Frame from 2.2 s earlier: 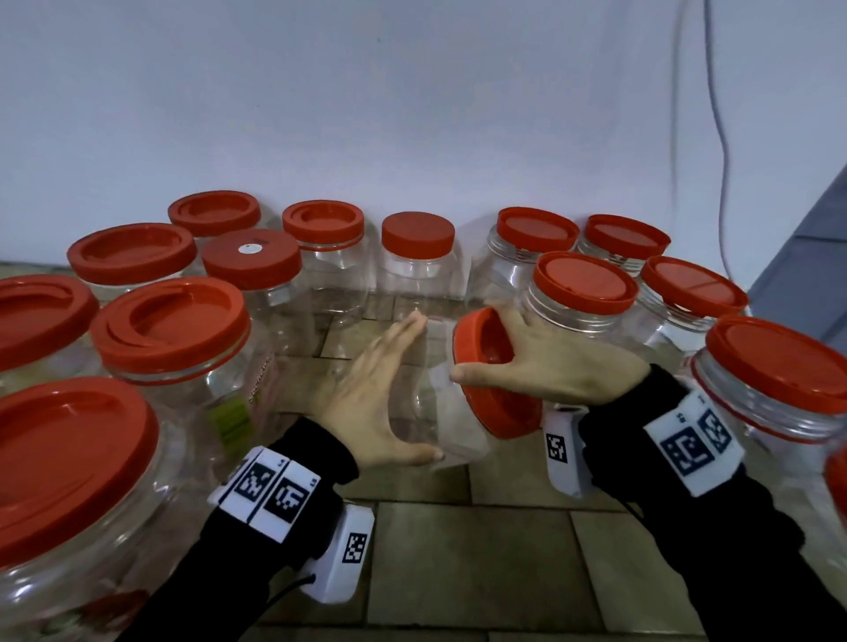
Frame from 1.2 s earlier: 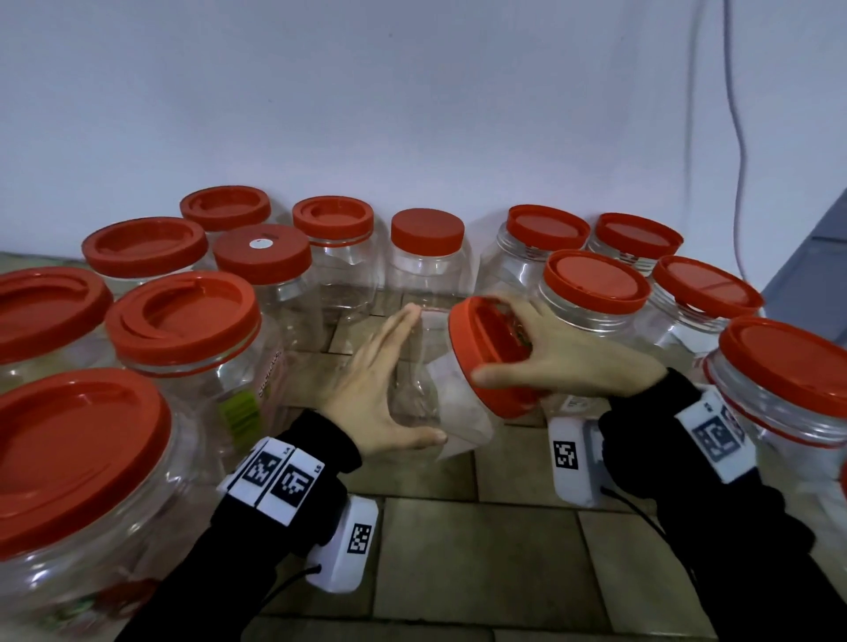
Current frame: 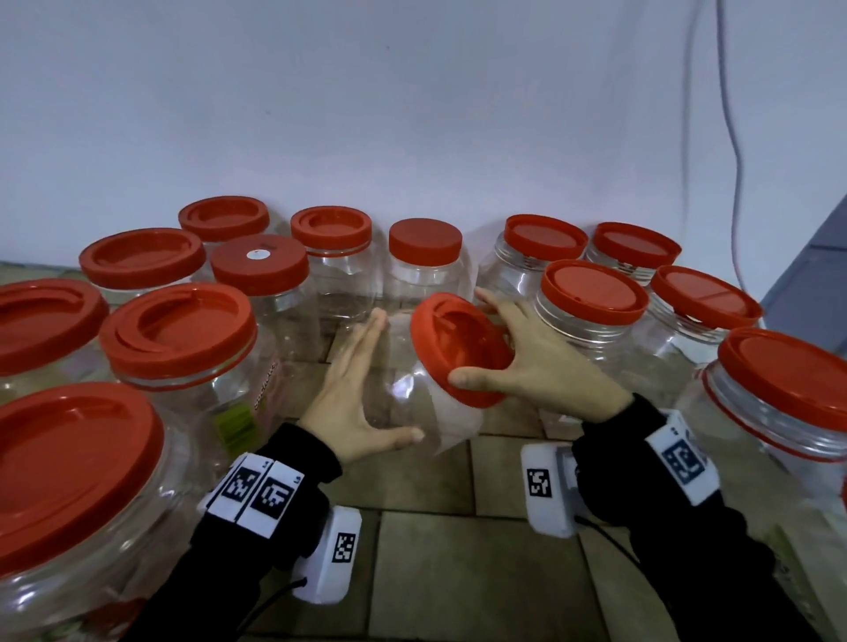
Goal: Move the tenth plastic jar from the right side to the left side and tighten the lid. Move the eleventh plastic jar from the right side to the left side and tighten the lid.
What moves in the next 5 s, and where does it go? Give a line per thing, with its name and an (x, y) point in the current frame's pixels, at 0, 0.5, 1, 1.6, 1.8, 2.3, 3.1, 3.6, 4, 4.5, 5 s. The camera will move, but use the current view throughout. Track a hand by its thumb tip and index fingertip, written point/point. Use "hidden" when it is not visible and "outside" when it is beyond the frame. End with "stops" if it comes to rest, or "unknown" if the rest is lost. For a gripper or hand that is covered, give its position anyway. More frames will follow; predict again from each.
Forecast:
clear jar with purple and yellow label: (423, 384) (375, 353) (378, 329) stops
small orange-red lid: (459, 348) (377, 287) (376, 272) stops
clear jar with red and green label: (589, 347) (589, 347) (589, 347) (573, 353) (573, 357) (491, 392) (420, 445) (431, 449) (426, 450) (419, 447) (420, 445)
orange-red lid with handle: (593, 291) (593, 291) (593, 291) (593, 288) (588, 299) (570, 321) (495, 402) (499, 415) (496, 418) stops
left hand: (426, 441)/(381, 309) (357, 357)/(312, 318) (366, 335)/(321, 280) (580, 381)/(515, 299) (577, 386)/(519, 303) (503, 454)/(441, 322) (450, 507)/(410, 343) (450, 508)/(422, 347) (448, 512)/(422, 347) (440, 511)/(412, 346) (444, 517)/(414, 348)
right hand: (448, 379)/(473, 284) (400, 359)/(427, 302) (439, 335)/(449, 278) (586, 337)/(603, 285) (591, 345)/(590, 306) (627, 279)/(621, 247) (471, 386)/(483, 317) (473, 440)/(481, 331) (475, 411)/(486, 353) (491, 490)/(466, 334) (477, 461)/(469, 339)

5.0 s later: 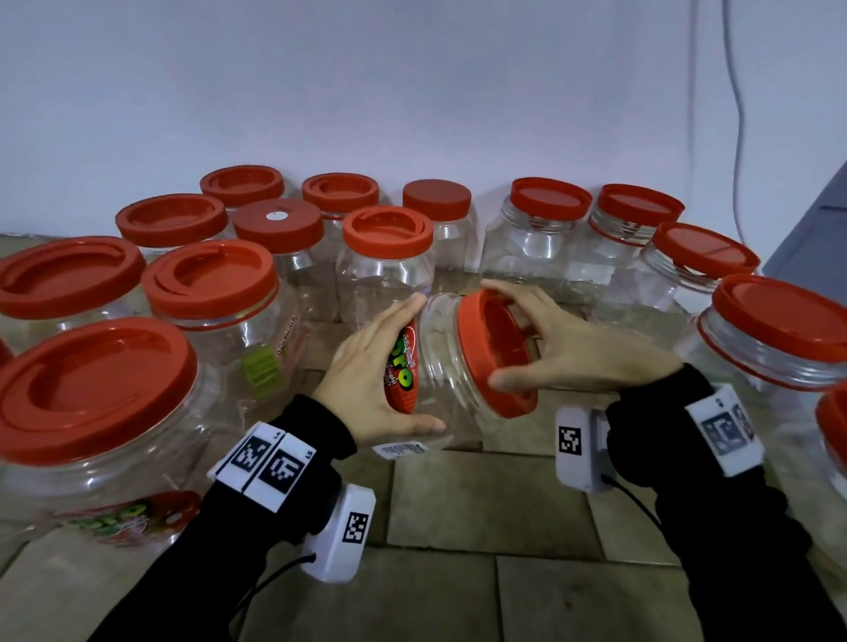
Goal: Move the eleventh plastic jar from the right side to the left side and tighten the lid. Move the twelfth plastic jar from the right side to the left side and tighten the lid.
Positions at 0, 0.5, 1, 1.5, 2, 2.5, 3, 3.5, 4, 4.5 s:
clear jar with red and green label: (431, 371) (433, 367) (438, 366) (409, 360) (337, 361) (341, 351) stops
orange-red lid with handle: (498, 352) (499, 350) (498, 350) (460, 323) (328, 286) stops
plain clear plastic jar: (532, 252) (532, 252) (532, 252) (532, 252) (532, 252) (532, 252) (530, 246) (535, 260) (564, 320) (523, 425)
glossy red lid with handle: (549, 197) (549, 197) (549, 197) (549, 197) (549, 197) (549, 197) (547, 194) (570, 197) (634, 273) (587, 415)
left hand: (453, 430)/(425, 289) (455, 431)/(425, 287) (457, 426)/(430, 284) (434, 416)/(378, 283) (344, 374)/(247, 301) (523, 340)/(506, 260) (545, 261)/(494, 215) (551, 289)/(493, 225) (558, 396)/(519, 257) (552, 553)/(506, 339)
right hand: (483, 382)/(476, 282) (477, 350)/(488, 296) (478, 345)/(484, 294) (515, 261)/(471, 284) (379, 344)/(391, 289) (532, 281)/(532, 242) (550, 218)/(559, 190) (578, 212)/(587, 189) (693, 224)/(675, 209) (603, 358)/(585, 346)

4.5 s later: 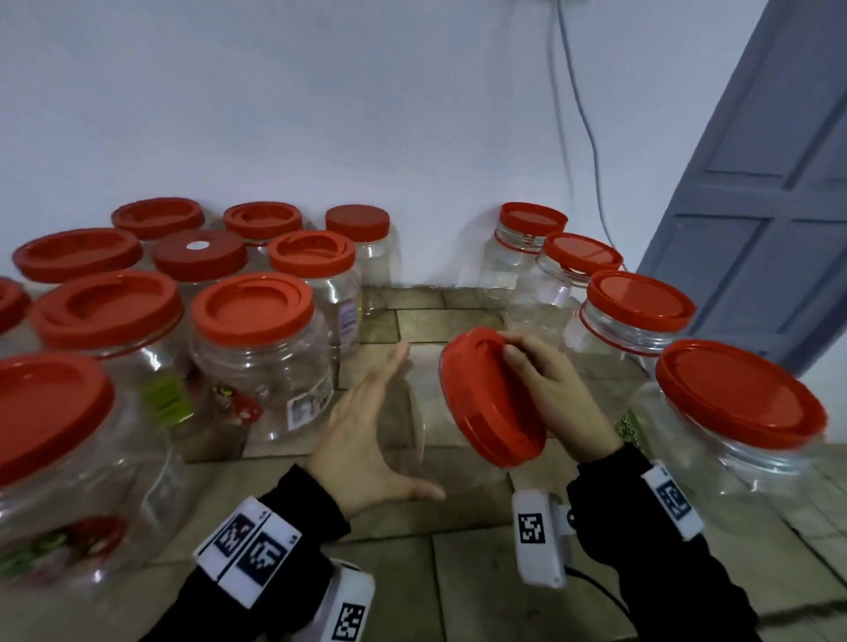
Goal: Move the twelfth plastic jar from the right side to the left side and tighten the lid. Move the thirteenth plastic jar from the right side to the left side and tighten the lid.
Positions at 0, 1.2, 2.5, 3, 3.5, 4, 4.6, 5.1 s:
plain clear plastic jar: (437, 410) (393, 496) (255, 500) (246, 505) stops
glossy red lid with handle: (491, 396) (465, 496) (237, 421) (216, 415) stops
clear jar with green label: (715, 457) (715, 457) (715, 457) (715, 457) (715, 457) (739, 482) (598, 443) (458, 390)
red lid with handle: (738, 392) (738, 392) (738, 392) (738, 392) (738, 392) (723, 393) (645, 356) (503, 355)
left hand: (458, 506)/(412, 337) (406, 638)/(384, 415) (208, 566)/(136, 425) (177, 539)/(126, 405) (539, 484)/(525, 401) (782, 530)/(686, 401) (645, 497)/(558, 370) (491, 444)/(437, 325)
right hand: (498, 346)/(483, 338) (459, 606)/(447, 383) (251, 516)/(313, 373) (300, 489)/(332, 373) (682, 467)/(667, 387) (811, 481)/(777, 413) (746, 334)/(729, 301) (523, 310)/(509, 307)

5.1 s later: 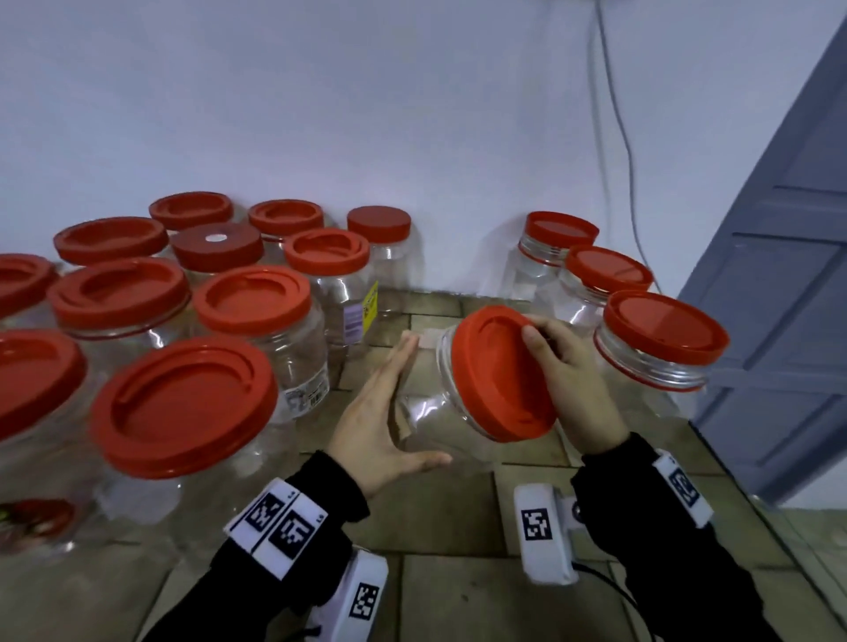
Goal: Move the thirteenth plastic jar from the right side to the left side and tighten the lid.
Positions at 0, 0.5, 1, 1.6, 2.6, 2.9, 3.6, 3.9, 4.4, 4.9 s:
clear jar with green label: (443, 404) (446, 376) (453, 383) (461, 380) (459, 379) (459, 379) (457, 374) (458, 372) (455, 370) (445, 360)
red lid with handle: (503, 372) (495, 364) (509, 370) (514, 369) (517, 363) (514, 363) (514, 360) (514, 366) (512, 362) (500, 353)
left hand: (464, 467)/(421, 334) (465, 443)/(430, 322) (478, 438)/(448, 319) (487, 427)/(458, 313) (478, 421)/(457, 311) (479, 427)/(458, 314) (472, 420)/(457, 313) (471, 423)/(454, 313) (471, 418)/(453, 313) (463, 407)/(442, 306)
right hand: (522, 326)/(507, 321) (512, 316)/(507, 301) (526, 444)/(487, 308) (523, 437)/(492, 296) (520, 434)/(483, 306) (479, 378)/(507, 301) (486, 380)/(501, 296) (519, 430)/(481, 301) (479, 360)/(496, 307) (469, 362)/(493, 301)

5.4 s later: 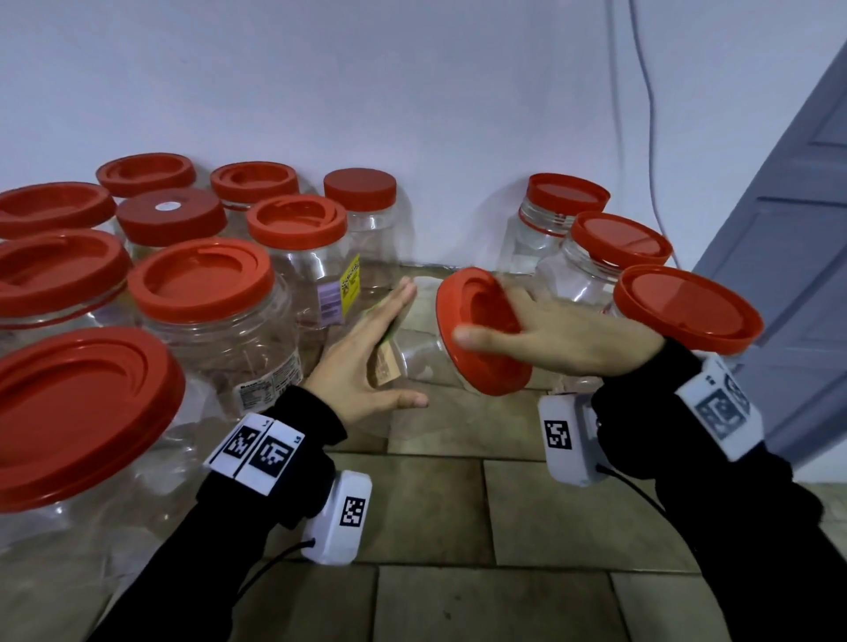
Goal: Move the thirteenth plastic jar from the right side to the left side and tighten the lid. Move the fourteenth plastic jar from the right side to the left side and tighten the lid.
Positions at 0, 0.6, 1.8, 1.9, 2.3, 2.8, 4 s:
clear jar with green label: (417, 347) (415, 341) (446, 313) (447, 292) (440, 253) (446, 240) (446, 240)
red lid with handle: (483, 331) (475, 324) (458, 250) (455, 232) (447, 199) stops
clear jar with red neck ring and pink label: (668, 360) (668, 360) (668, 360) (668, 360) (668, 360) (668, 360) (499, 332)
wide red lid with handle: (688, 307) (688, 307) (688, 307) (688, 307) (688, 307) (688, 307) (573, 275)
left hand: (439, 399)/(412, 278) (437, 393)/(408, 275) (438, 321)/(403, 259) (438, 297)/(401, 245) (432, 254)/(398, 217) (493, 283)/(478, 234) (498, 387)/(457, 281)
right hand: (456, 347)/(480, 265) (453, 364)/(452, 255) (451, 287)/(500, 230) (452, 264)/(500, 214) (447, 225)/(490, 185) (467, 225)/(508, 164) (622, 220)/(608, 199)

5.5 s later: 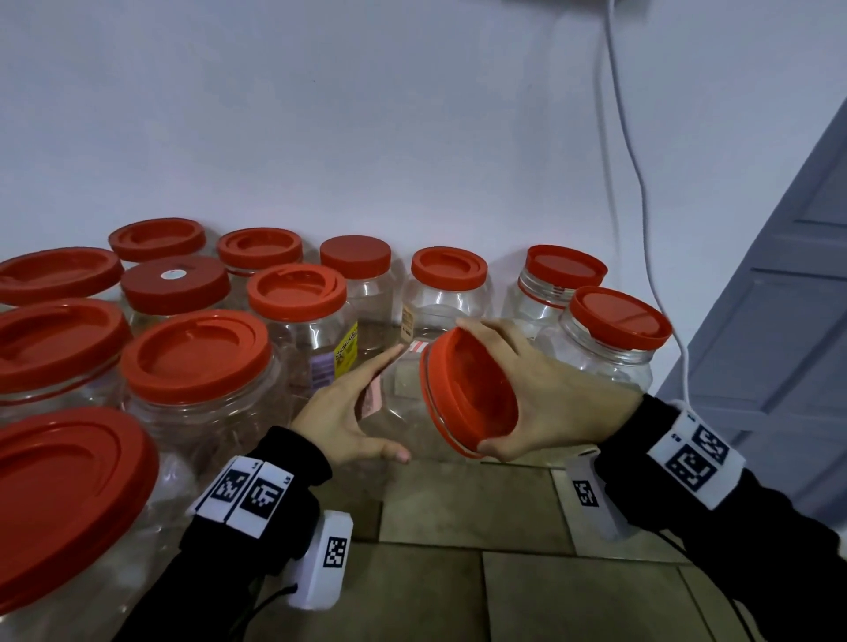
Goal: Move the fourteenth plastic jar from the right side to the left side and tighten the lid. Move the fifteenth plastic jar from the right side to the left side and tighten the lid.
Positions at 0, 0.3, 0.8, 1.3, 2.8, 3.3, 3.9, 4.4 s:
clear jar with red neck ring and pink label: (408, 397) (411, 392) (420, 401) (430, 397) (400, 382) stops
wide red lid with handle: (471, 390) (474, 384) (483, 402) (490, 399) (407, 312) stops
clear squarish plastic jar: (596, 364) (596, 364) (596, 364) (596, 364) (596, 364) (596, 364) (593, 384) (565, 426)
red screw lid with handle: (619, 316) (619, 316) (619, 316) (619, 316) (619, 316) (619, 316) (614, 330) (652, 359)
left hand: (420, 466)/(409, 340) (433, 466)/(409, 338) (429, 478)/(411, 344) (440, 455)/(427, 342) (399, 379)/(344, 325) (536, 384)/(515, 322) (600, 401)/(533, 330) (572, 452)/(538, 352)
right hand: (471, 451)/(454, 313) (471, 444)/(453, 314) (473, 454)/(457, 334) (467, 444)/(472, 316) (427, 354)/(456, 302) (566, 335)/(571, 284) (633, 362)/(630, 331) (662, 308)/(668, 294)

